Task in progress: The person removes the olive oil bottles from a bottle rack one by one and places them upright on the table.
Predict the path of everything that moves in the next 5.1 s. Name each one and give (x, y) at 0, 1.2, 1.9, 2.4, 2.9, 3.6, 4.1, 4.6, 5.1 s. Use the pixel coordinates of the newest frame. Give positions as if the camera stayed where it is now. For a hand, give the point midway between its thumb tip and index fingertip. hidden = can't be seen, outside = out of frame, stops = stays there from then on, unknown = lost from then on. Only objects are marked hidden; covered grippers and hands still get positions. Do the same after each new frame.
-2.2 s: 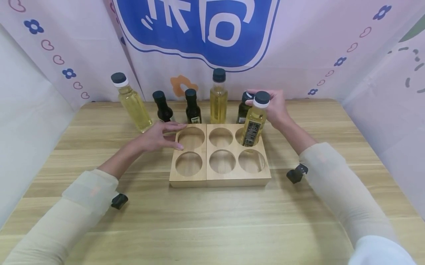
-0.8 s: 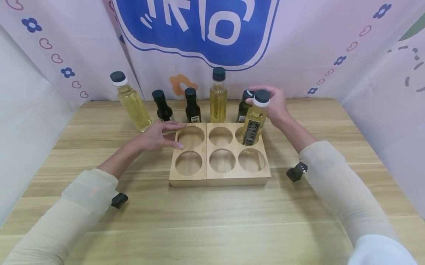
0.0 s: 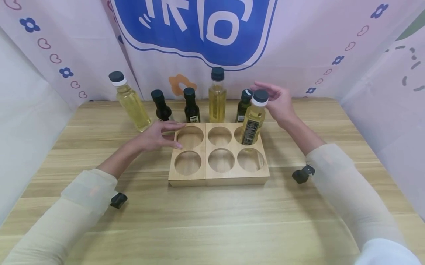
right hand: (248, 93) (265, 92) (262, 93) (254, 99) (251, 99) (251, 100) (251, 99) (251, 98) (253, 91)

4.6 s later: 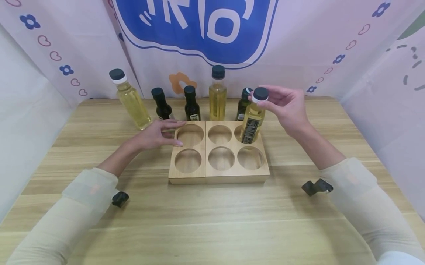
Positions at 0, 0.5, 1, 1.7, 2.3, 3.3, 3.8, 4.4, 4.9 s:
tall yellow olive oil bottle with black label: (253, 118) (255, 113) (257, 109) (266, 101) (272, 100) (282, 96) (280, 98) (276, 101) (273, 102)
right hand: (251, 97) (254, 90) (258, 81) (270, 70) (278, 68) (288, 66) (284, 69) (279, 73) (276, 74)

